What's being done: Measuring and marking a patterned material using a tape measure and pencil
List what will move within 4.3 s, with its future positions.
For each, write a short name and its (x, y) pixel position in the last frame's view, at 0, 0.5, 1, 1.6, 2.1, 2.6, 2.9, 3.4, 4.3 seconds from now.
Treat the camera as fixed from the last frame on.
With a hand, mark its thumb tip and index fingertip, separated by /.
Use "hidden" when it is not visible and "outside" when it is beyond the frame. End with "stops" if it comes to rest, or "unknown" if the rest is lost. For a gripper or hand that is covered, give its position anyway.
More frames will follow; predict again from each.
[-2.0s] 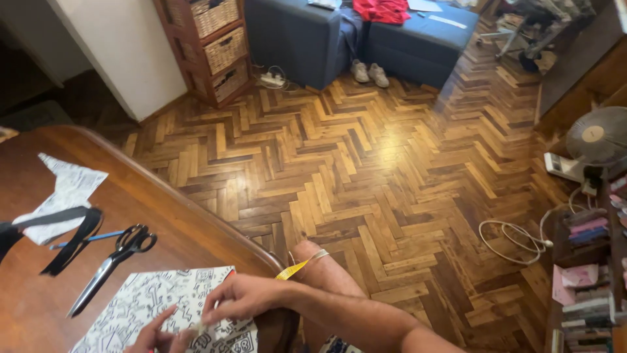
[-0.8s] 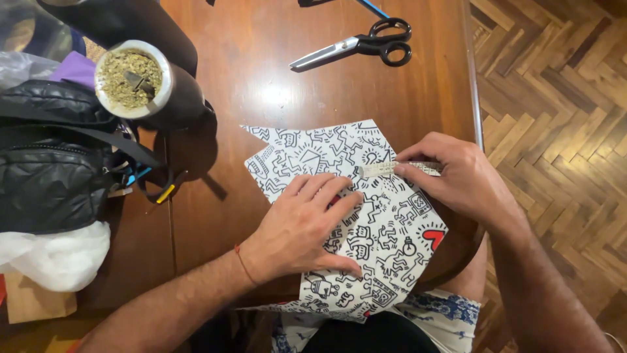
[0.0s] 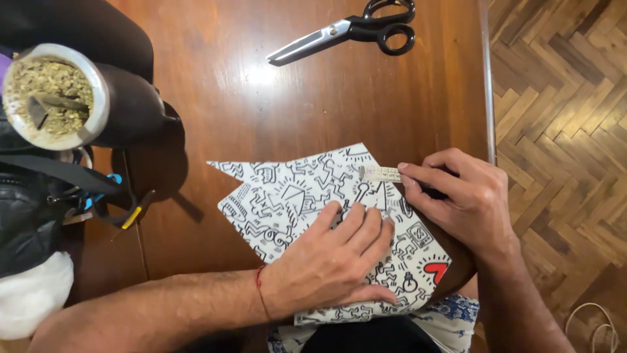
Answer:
white and yellow tape measure: (382, 175) (381, 177) (383, 177) (384, 175) (388, 174) (439, 194) (450, 263) (476, 309) (491, 195)
polygonal patterned fabric piece: (343, 230) (334, 229) (334, 229) (334, 229) (334, 229) (346, 210) (358, 226) (378, 279) (402, 183)
U-shaped patterned fabric piece: hidden hidden hidden hidden hidden (244, 276) (204, 281) (246, 291) (284, 257)
black-handled scissors: (348, 29) (348, 29) (348, 29) (348, 29) (348, 29) (348, 29) (348, 29) (348, 29) outside
left hand: (401, 306)/(386, 222) (400, 281)/(388, 203) (398, 283)/(391, 200) (398, 282)/(391, 199) (396, 280)/(394, 197) (346, 294)/(417, 203) (351, 299)/(314, 238) (289, 337)/(296, 322) outside
right hand: (403, 172)/(402, 170) (404, 173)/(401, 169) (404, 172)/(402, 169) (402, 174)/(399, 168) (406, 165)/(405, 163) (458, 207)/(451, 185) (437, 296)/(430, 281) outside/(444, 293) (460, 235)/(461, 198)

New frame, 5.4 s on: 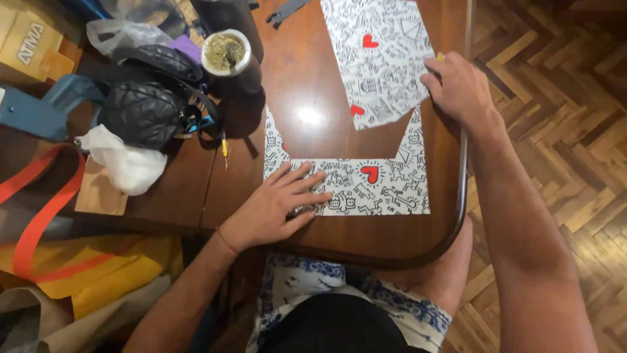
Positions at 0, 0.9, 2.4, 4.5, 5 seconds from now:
white and yellow tape measure: (440, 57) (415, 234) (412, 226) hidden hidden
polygonal patterned fabric piece: (380, 54) (366, 80) stops
left hand: (313, 213)/(332, 195) (392, 262)/(397, 223) (393, 280)/(415, 220) unknown
right hand: (425, 76)/(423, 69) (415, 243)/(424, 237) (395, 262)/(413, 238) outside outside

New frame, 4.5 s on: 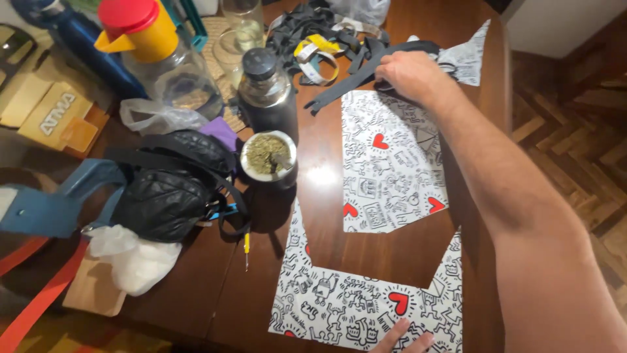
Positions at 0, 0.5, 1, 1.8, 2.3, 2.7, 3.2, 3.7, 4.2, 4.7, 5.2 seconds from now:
U-shaped patterned fabric piece: (361, 309) (361, 309) (361, 309) (361, 309) (361, 309) (361, 309) (361, 309) (385, 328) (414, 330) outside outside
blue pencil: hidden hidden hidden outside outside outside outside outside outside outside (401, 332)
right hand: (388, 82)/(388, 84) (391, 66)/(399, 68) (559, 207)/(583, 222) (485, 348)/(482, 349) (473, 348)/(472, 348) (472, 346)/(472, 348) outside outside outside outside (365, 326)/(363, 320)

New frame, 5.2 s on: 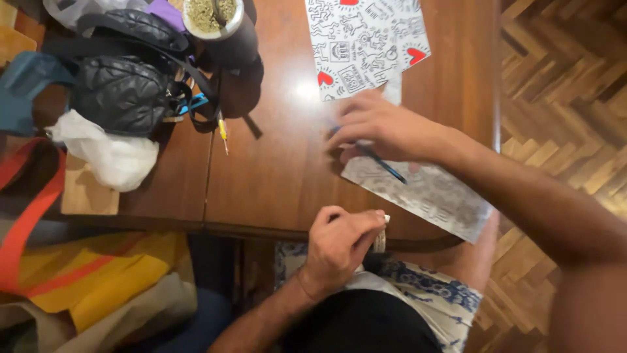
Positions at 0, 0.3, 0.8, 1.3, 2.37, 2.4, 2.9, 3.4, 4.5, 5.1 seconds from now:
white and yellow tape measure: (380, 235) (375, 222) (316, 205) (308, 197) stops
U-shaped patterned fabric piece: (423, 191) (430, 170) (393, 142) (382, 144) stops
blue pencil: (377, 160) (421, 190) (372, 160) (367, 165) (366, 167) (367, 167) (367, 167) (367, 167) (376, 174) (371, 155)
left hand: (380, 227)/(383, 223) (372, 217)/(371, 210) (321, 196)/(298, 182) (313, 187)/(303, 186) (312, 191)/(305, 183) stops
right hand: (342, 162)/(340, 158) (392, 182)/(390, 175) (347, 162)/(342, 155) (344, 166)/(337, 158) (343, 167)/(338, 158) (344, 168)/(337, 158) (344, 168)/(337, 160) (345, 167)/(338, 159) (336, 175)/(327, 172) (332, 175)/(327, 177)

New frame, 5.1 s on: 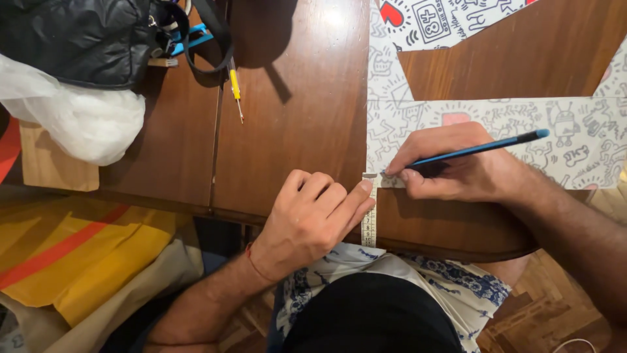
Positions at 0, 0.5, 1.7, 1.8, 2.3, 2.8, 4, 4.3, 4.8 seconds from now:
white and yellow tape measure: (369, 210) (371, 211) (408, 211) (407, 211) (406, 213) (407, 214) (406, 215) (408, 216) (433, 214)
blue pencil: (465, 152) (462, 155) (487, 176) (487, 176) (486, 176) (519, 163) (511, 163) (588, 177) (516, 188)
left hand: (375, 197)/(365, 182) (375, 196)/(366, 183) (411, 191)/(404, 183) (412, 191)/(405, 183) (414, 197)/(401, 182) (415, 198)/(403, 179) (413, 196)/(400, 181) (416, 196)/(404, 179) (439, 194)/(430, 179)
right hand: (400, 175)/(391, 176) (400, 176)/(390, 176) (447, 173)/(437, 152) (446, 174)/(437, 152) (446, 174)/(437, 147) (447, 170)/(437, 169) (436, 177)/(431, 175) (519, 153)/(515, 141) (475, 189)/(470, 168)

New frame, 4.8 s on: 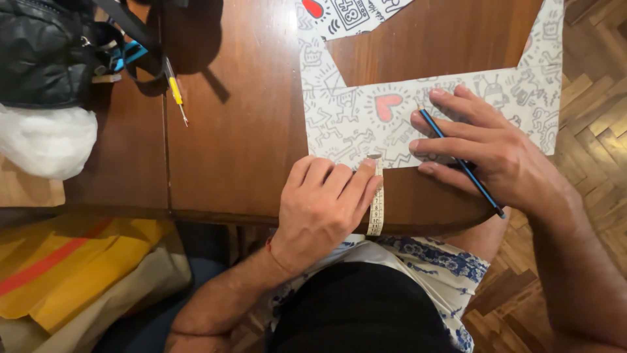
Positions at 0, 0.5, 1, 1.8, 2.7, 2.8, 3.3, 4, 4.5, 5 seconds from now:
white and yellow tape measure: (377, 196) (381, 190) (379, 192) (379, 190) (379, 189) (379, 191) (382, 192) (370, 207) (366, 199) (375, 200)
U-shaped patterned fabric piece: (431, 121) (433, 123) (433, 123) (433, 123) (433, 123) (433, 123) (433, 123) (412, 137) (398, 142) (395, 139)
blue pencil: (460, 162) (462, 164) (459, 167) (463, 164) (472, 153) (477, 154) (542, 141) (495, 179) (415, 184) (413, 177)
left hand: (381, 176)/(372, 163) (401, 191)/(374, 165) (399, 195)/(371, 167) (399, 196)/(372, 166) (399, 197)/(371, 166) (400, 199)/(371, 168) (400, 201)/(370, 168) (395, 217)/(355, 187) (390, 213)/(354, 205) (399, 213)/(355, 190)
right hand: (423, 167)/(415, 148) (423, 167)/(416, 148) (422, 168)/(416, 150) (424, 171)/(418, 145) (408, 159)/(397, 160) (412, 160)/(400, 161) (451, 137)/(437, 134) (437, 168)/(426, 156) (394, 175)/(375, 165) (391, 175)/(375, 160)

